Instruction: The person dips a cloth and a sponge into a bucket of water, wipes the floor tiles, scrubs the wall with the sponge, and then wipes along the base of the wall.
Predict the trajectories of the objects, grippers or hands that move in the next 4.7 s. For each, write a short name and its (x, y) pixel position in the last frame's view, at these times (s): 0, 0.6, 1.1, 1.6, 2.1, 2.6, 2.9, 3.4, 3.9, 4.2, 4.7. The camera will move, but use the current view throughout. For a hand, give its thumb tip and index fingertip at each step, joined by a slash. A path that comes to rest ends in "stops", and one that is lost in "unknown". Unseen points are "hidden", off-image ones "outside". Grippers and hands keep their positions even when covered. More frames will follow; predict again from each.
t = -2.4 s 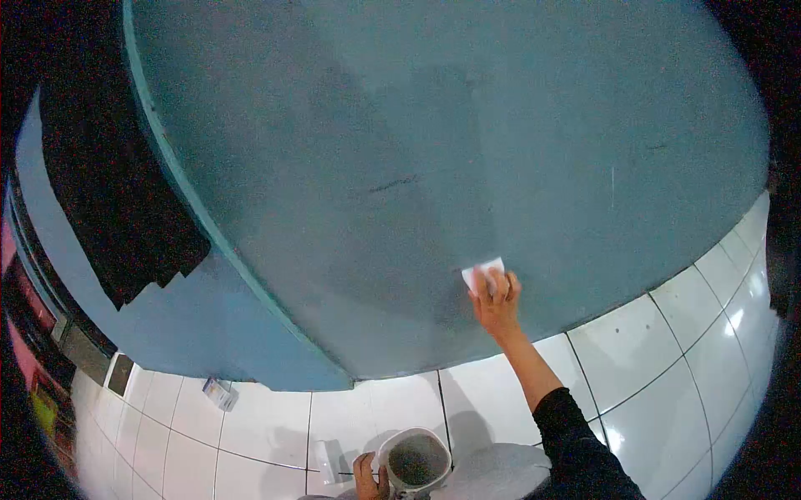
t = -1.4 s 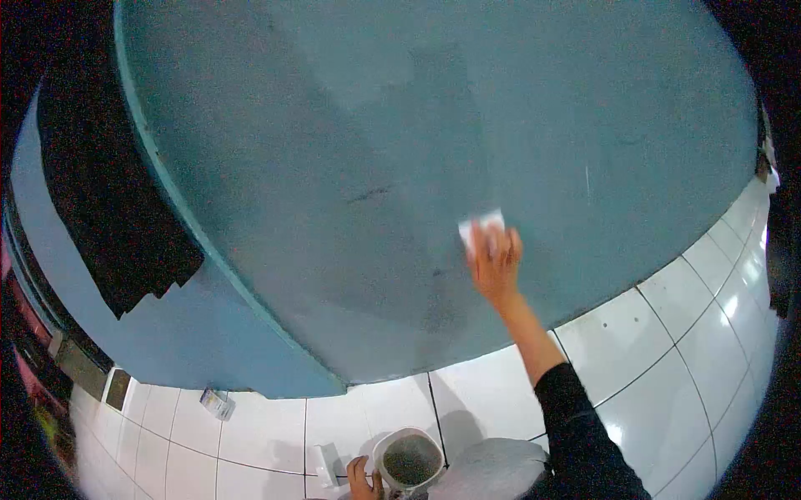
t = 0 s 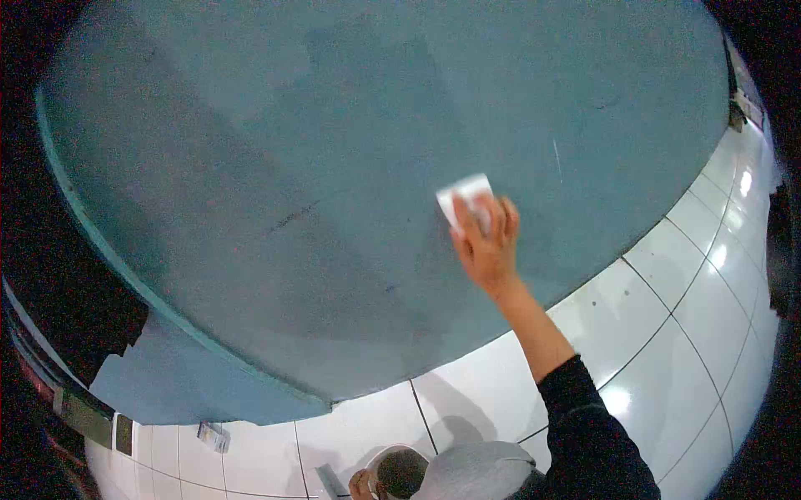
white rectangular sponge: (466, 200) (455, 57) (508, 285) (483, 43) (506, 233) (107, 232) (122, 217) (287, 71) (455, 21) (496, 120) (512, 284)
left hand: (386, 485)/(372, 472) (380, 486)/(366, 474) (374, 486)/(359, 474) (386, 486)/(372, 474) (363, 483)/(348, 472) (350, 474)/(335, 465) (349, 475)/(337, 467) (353, 477)/(341, 468) (353, 477)/(341, 469) (353, 478)/(340, 470) (372, 478)/(358, 465)
right hand: (456, 227)/(456, 198) (443, 80)/(446, 38) (493, 300)/(501, 280) (474, 58)/(478, 19) (497, 247)/(500, 215) (122, 236)/(105, 253) (140, 218)/(121, 238) (331, 66)/(275, 85) (474, 49)/(437, 19) (483, 141)/(489, 104) (493, 298)/(505, 278)

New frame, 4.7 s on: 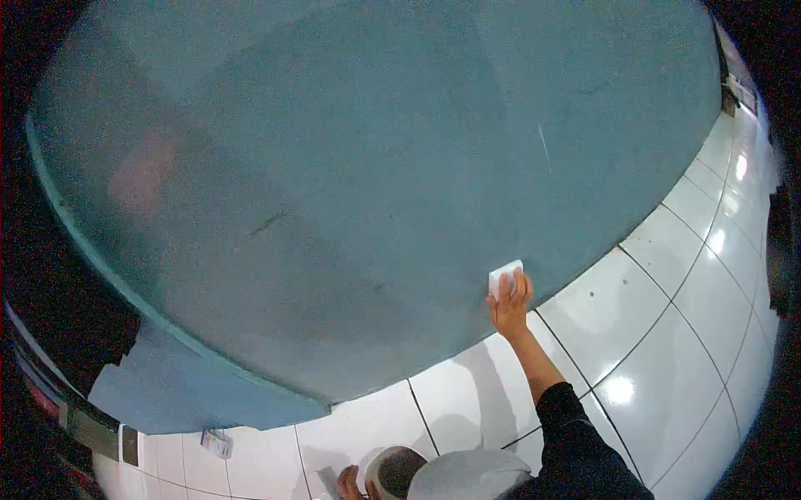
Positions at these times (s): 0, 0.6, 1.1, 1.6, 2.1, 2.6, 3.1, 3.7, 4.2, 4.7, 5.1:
white rectangular sponge: (506, 279) (483, 157) (475, 64) (505, 262) (433, 50) (493, 323) (483, 165) (507, 309) (457, 307) (430, 293) (447, 321)
left hand: (371, 481)/(356, 468) (403, 468)/(391, 451) (391, 486)/(376, 470) (394, 481)/(381, 466) (391, 477)/(379, 463) (391, 483)/(379, 468) (403, 477)/(391, 463) (393, 486)/(380, 471) (402, 480)/(394, 465) (395, 489)/(388, 474) (389, 485)/(379, 471)
right hand: (487, 293)/(498, 272) (469, 181)/(474, 149) (463, 94)/(468, 50) (495, 278)/(494, 258) (421, 78)/(417, 35) (487, 330)/(482, 311) (471, 188)/(474, 156) (494, 323)/(506, 300) (455, 314)/(443, 311) (432, 308)/(415, 301) (455, 321)/(431, 336)

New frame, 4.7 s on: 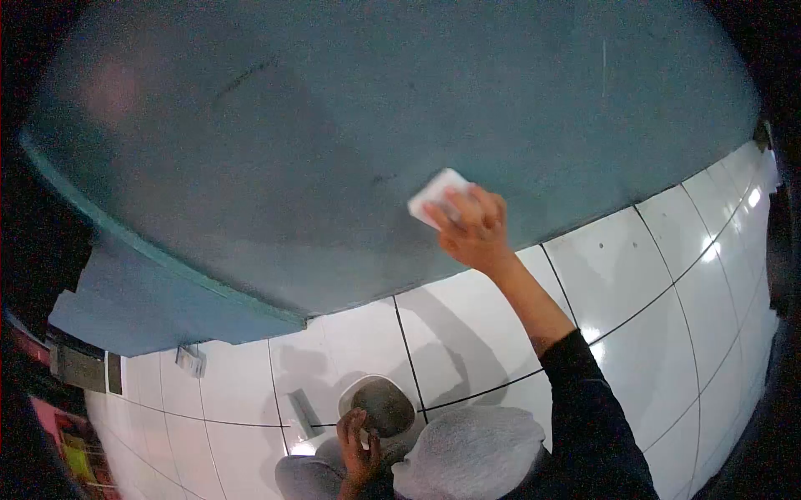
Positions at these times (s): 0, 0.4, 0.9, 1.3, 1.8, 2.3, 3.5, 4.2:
white rectangular sponge: (439, 199) (450, 237) (317, 268) (447, 237) (310, 277) (434, 251) (322, 291) (315, 293)
left hand: (370, 428)/(363, 411) (364, 424)/(354, 407) (347, 417)/(335, 402) (337, 415)/(324, 401) stops
right hand: (439, 218)/(421, 205) (458, 238)/(430, 251) (322, 279)/(290, 285) (452, 246)/(423, 254) (317, 291)/(290, 295) (438, 258)/(410, 265) (337, 302)/(311, 303) (330, 298)/(298, 301)

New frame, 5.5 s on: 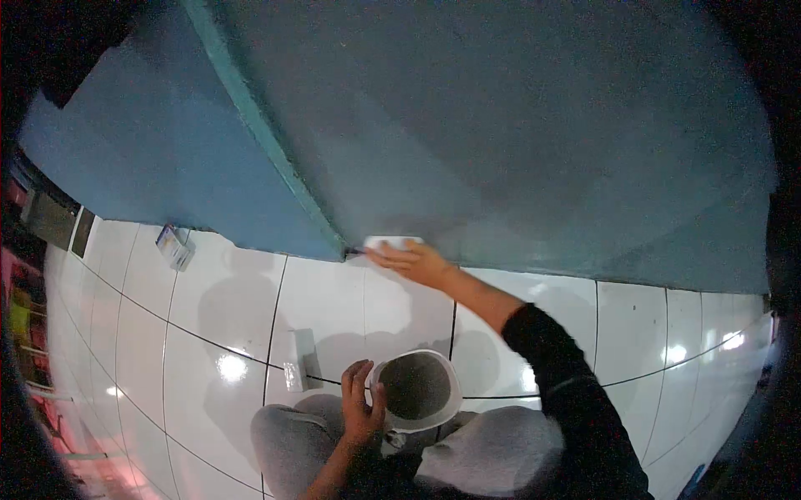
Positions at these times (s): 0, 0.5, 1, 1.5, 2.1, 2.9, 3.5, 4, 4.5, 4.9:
white rectangular sponge: (393, 244) (488, 262) (448, 256) (483, 262) (425, 252) (408, 240) (512, 260) (489, 258) (455, 253) (540, 265)
right hand: (399, 253)/(369, 248) (494, 270)/(470, 266) (450, 267)/(427, 262) (487, 271)/(469, 264) (430, 269)/(414, 261) (414, 265)/(399, 254) (508, 278)/(498, 268) (488, 277)/(474, 264) (454, 273)/(440, 262) (535, 281)/(525, 271)

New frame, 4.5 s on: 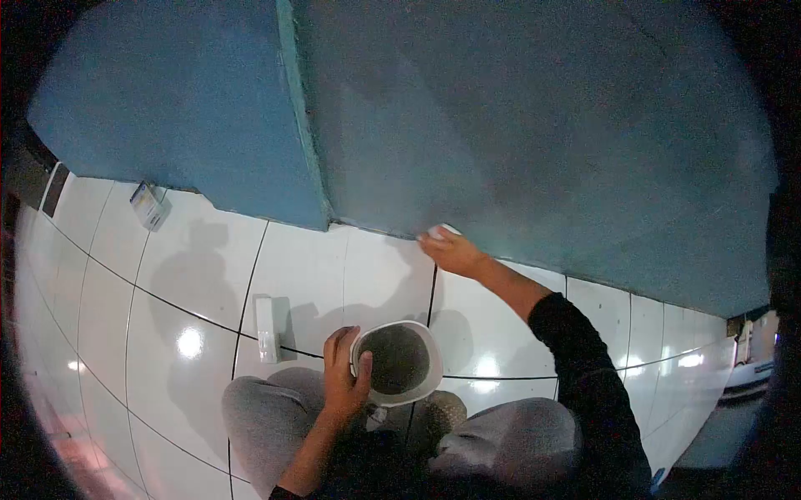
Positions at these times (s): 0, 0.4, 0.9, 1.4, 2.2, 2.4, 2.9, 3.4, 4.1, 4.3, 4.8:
white rectangular sponge: (439, 232) (516, 254) (385, 210) (542, 256) (421, 203) (522, 236) (512, 236) (362, 212) (402, 267) (416, 286) (458, 343)
left hand: (367, 350)/(356, 327) (367, 348)/(357, 327) (363, 348)/(355, 326) (363, 349)/(351, 328) (361, 347)/(350, 325) (362, 346)/(351, 325) (370, 349)/(360, 325) (361, 345)/(351, 323) (366, 352)/(345, 329) (368, 360)/(341, 346) (395, 398)/(365, 375)
right hand: (437, 252)/(424, 240) (510, 269)/(502, 259) (383, 231)/(368, 218) (541, 268)/(532, 260) (432, 221)/(414, 211) (527, 251)/(513, 241) (515, 249)/(498, 241) (368, 229)/(356, 217) (580, 334)/(584, 319) (557, 369)/(562, 345) (483, 324)/(449, 315)

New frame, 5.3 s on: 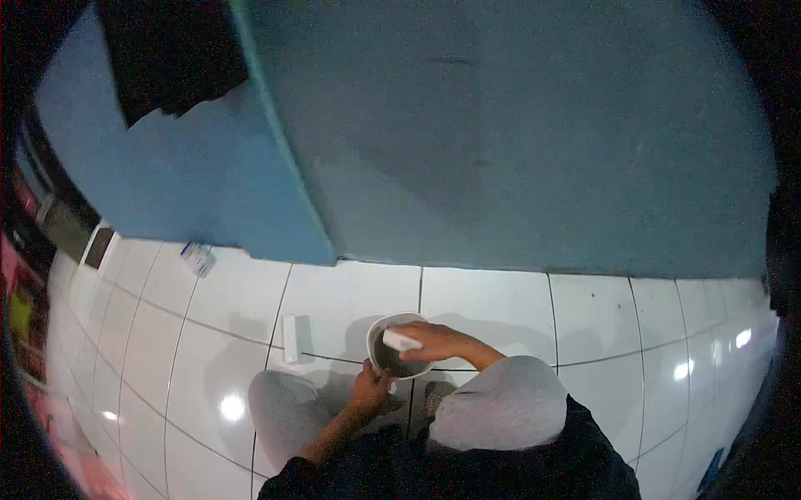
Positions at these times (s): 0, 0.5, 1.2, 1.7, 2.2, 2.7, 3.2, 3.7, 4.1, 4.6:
white rectangular sponge: (402, 340) (440, 328) (446, 328) (450, 331) (445, 331) hidden hidden hidden (510, 297) (571, 294)
small white water bucket with handle: (399, 346) (436, 338) (443, 339) (446, 338) (446, 337) (445, 339) (441, 339) (448, 334) (484, 311) (515, 301)
left hand: (390, 367)/(378, 362) (416, 364)/(409, 352) (418, 358)/(414, 346) (414, 357)/(404, 348) (425, 360)/(415, 358) (421, 362)/(413, 365) (420, 360)/(408, 368) (424, 356)/(415, 365) (461, 325)/(454, 335) (493, 312)/(485, 312)
right hand: (402, 358)/(389, 323) (428, 356)/(418, 329) (449, 336)/(436, 312) (436, 327)/(443, 318) (437, 321)/(437, 326) (442, 319)/(438, 329) (438, 321)/(434, 330) (454, 314)/(448, 324) (507, 288)/(498, 297) (572, 287)/(575, 286)

